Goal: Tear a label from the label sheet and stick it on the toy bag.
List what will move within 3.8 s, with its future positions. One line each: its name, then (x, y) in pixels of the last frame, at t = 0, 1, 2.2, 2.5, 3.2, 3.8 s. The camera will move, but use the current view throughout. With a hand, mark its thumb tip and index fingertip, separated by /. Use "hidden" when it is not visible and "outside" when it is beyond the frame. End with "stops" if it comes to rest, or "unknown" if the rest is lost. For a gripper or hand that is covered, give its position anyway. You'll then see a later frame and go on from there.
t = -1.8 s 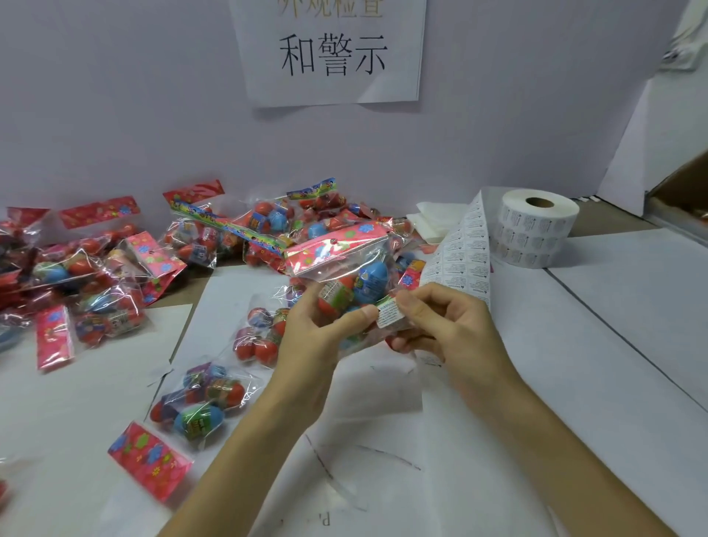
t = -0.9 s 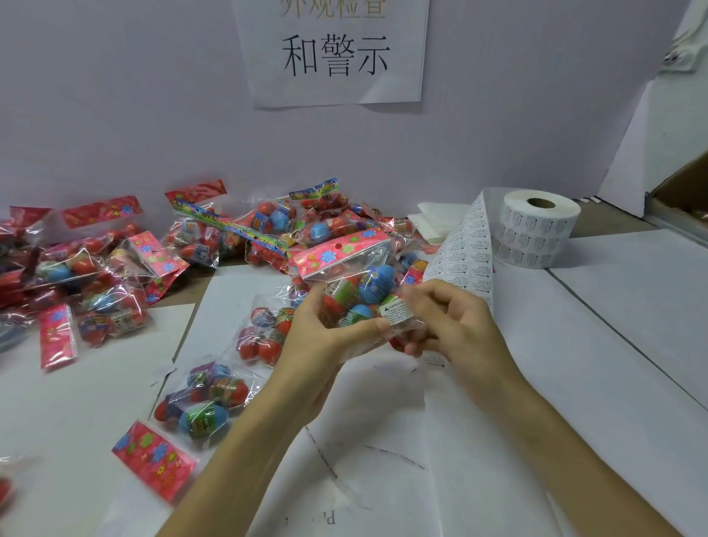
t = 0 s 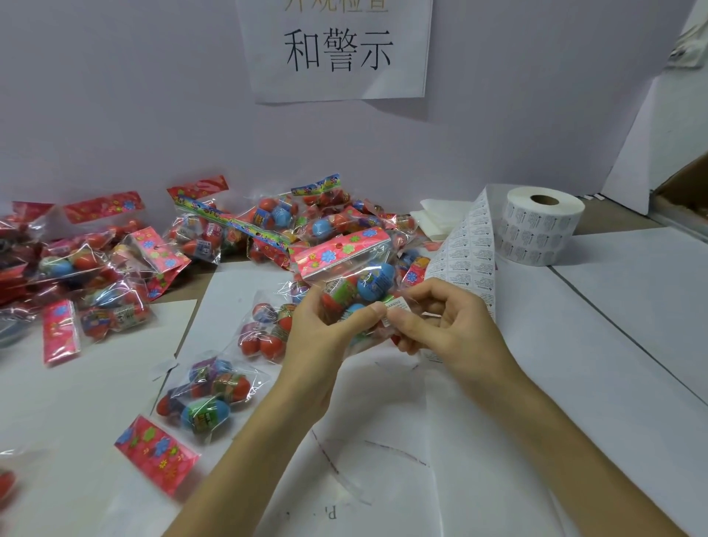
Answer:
left hand: (383, 309)/(363, 282) (396, 332)/(376, 292) (381, 316)/(368, 292) (374, 312)/(362, 286) (371, 312)/(365, 288) (376, 293)/(366, 289)
right hand: (389, 311)/(395, 300) (407, 297)/(413, 313) (393, 307)/(399, 310) (391, 315)/(393, 306) (387, 319)/(388, 304) (402, 311)/(399, 309)

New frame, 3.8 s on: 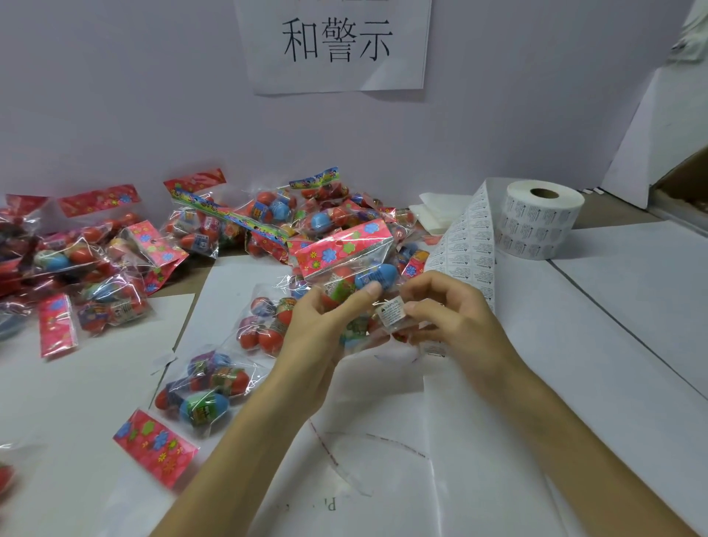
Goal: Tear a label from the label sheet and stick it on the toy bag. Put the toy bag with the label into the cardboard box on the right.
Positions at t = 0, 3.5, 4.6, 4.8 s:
clear bag of toy eggs with red header: hidden (334, 245) (369, 261) (378, 262)
left hand: (376, 286)/(366, 282) (340, 291)/(360, 288) (363, 283)/(354, 263) (365, 286)/(354, 264)
right hand: (401, 304)/(398, 302) (373, 240)/(358, 237) (399, 272)/(384, 252) (376, 286)/(375, 255)

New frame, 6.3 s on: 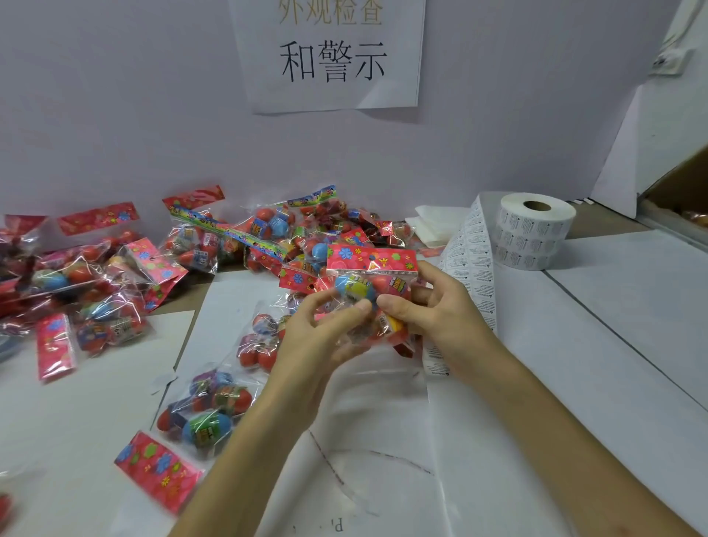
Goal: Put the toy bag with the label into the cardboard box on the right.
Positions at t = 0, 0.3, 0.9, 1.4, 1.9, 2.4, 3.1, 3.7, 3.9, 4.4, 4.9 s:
clear bag of toy eggs with red header: (372, 291) (357, 293) (361, 296) (397, 313) (401, 308) (408, 305) (408, 304) (404, 311) (386, 304) (383, 315) (395, 295)
left hand: (373, 306)/(352, 287) (375, 326)/(353, 293) (386, 327)/(360, 292) (408, 351)/(378, 306) (395, 338)/(382, 316) (365, 312)/(369, 320) (363, 316)/(366, 323) (389, 340)/(384, 314) (376, 332)/(373, 309) (375, 307)/(379, 316) (359, 306)/(391, 311)
right hand: (376, 301)/(381, 268) (370, 308)/(372, 282) (376, 296)/(370, 281) (382, 297)/(385, 288) (381, 295)/(383, 288) (387, 290)/(392, 278) (390, 294)/(386, 282) (386, 299)/(380, 285) (398, 273)/(384, 271) (391, 295)/(386, 289) (407, 276)/(396, 270)

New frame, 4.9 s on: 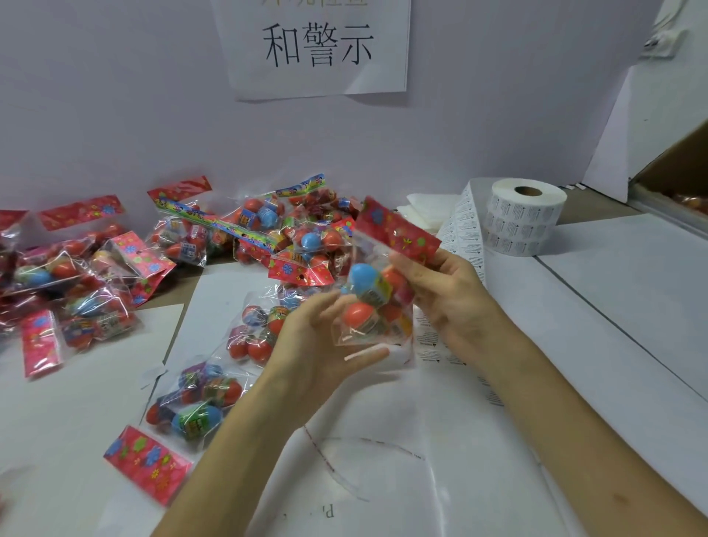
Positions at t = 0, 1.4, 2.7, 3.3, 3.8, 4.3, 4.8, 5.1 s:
clear bag of toy eggs with red header: (383, 282) (336, 277) (327, 305) stops
long white label sheet strip: (462, 238) (447, 300) (412, 295) (379, 286) (384, 284) (422, 287) (428, 245) (428, 245)
small white printed label: hidden hidden hidden (408, 290) (402, 289) (472, 224) (387, 297) (378, 307)
left hand: (347, 294)/(380, 299) (332, 285)/(317, 277) (411, 344)/(412, 326) (388, 318)/(395, 304) (397, 327)/(404, 305) (446, 375)/(442, 372) (370, 288)/(374, 273) (371, 298)/(370, 299)
right hand: (395, 263)/(385, 257) (441, 234)/(445, 229) (452, 238)/(460, 226) (388, 314)/(398, 288) (400, 305)/(405, 308) (476, 217)/(474, 216) (391, 311)/(374, 243) (375, 321)/(360, 254)

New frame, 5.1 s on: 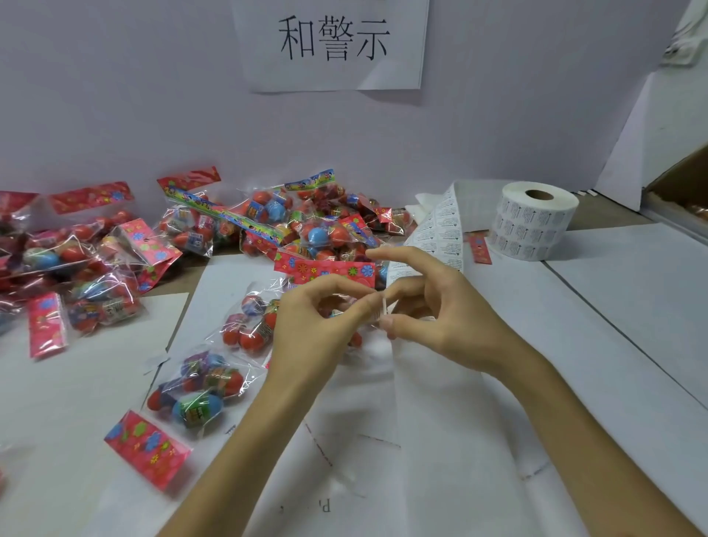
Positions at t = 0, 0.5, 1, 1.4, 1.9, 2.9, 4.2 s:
clear bag of toy eggs with red header: (330, 301) (330, 301) (330, 301) (330, 301) (330, 301) (334, 282) (291, 239)
small white printed label: (383, 304) (374, 268) (378, 297) (367, 279) (374, 274) (393, 252) (350, 269)
left hand: (377, 295)/(376, 296) (347, 261)/(370, 259) (377, 296)/(377, 298) (361, 280)/(367, 271) (362, 280)/(365, 269) (330, 281)/(316, 265) (336, 270)/(306, 248)
right hand: (379, 318)/(367, 250) (385, 273)/(384, 277) (379, 304)/(386, 308) (367, 296)/(368, 263) (374, 280)/(381, 285) (407, 263)/(401, 264) (375, 293)/(347, 282)

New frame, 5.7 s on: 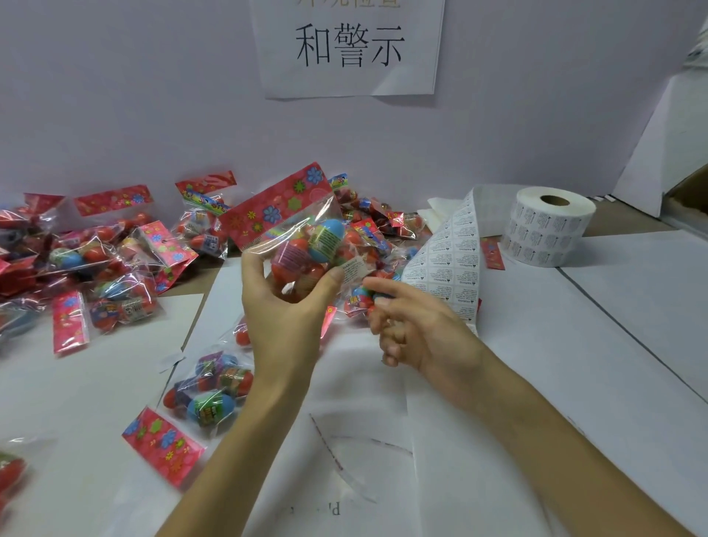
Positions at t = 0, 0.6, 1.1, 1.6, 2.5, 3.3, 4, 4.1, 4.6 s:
clear bag of toy eggs with red header: (297, 235) (350, 256) (348, 257) (349, 263) (350, 276) (347, 276) (348, 278) (351, 276) (350, 271)
small white printed label: (354, 270) (393, 293) (387, 289) (384, 297) (384, 305) (385, 305) (388, 308) (391, 306) (389, 302)
left hand: (342, 271)/(297, 242) (389, 294)/(347, 252) (375, 295)/(351, 259) (389, 308)/(357, 264) (379, 322)/(358, 277) (384, 316)/(352, 273) (387, 320)/(357, 275) (390, 318)/(358, 273) (392, 300)/(359, 262)
right hand: (371, 300)/(360, 283) (399, 273)/(389, 282) (399, 277)/(387, 281) (394, 285)/(390, 283) (393, 307)/(388, 275) (391, 306)/(386, 272) (398, 303)/(390, 272) (399, 300)/(392, 272) (395, 287)/(388, 269)

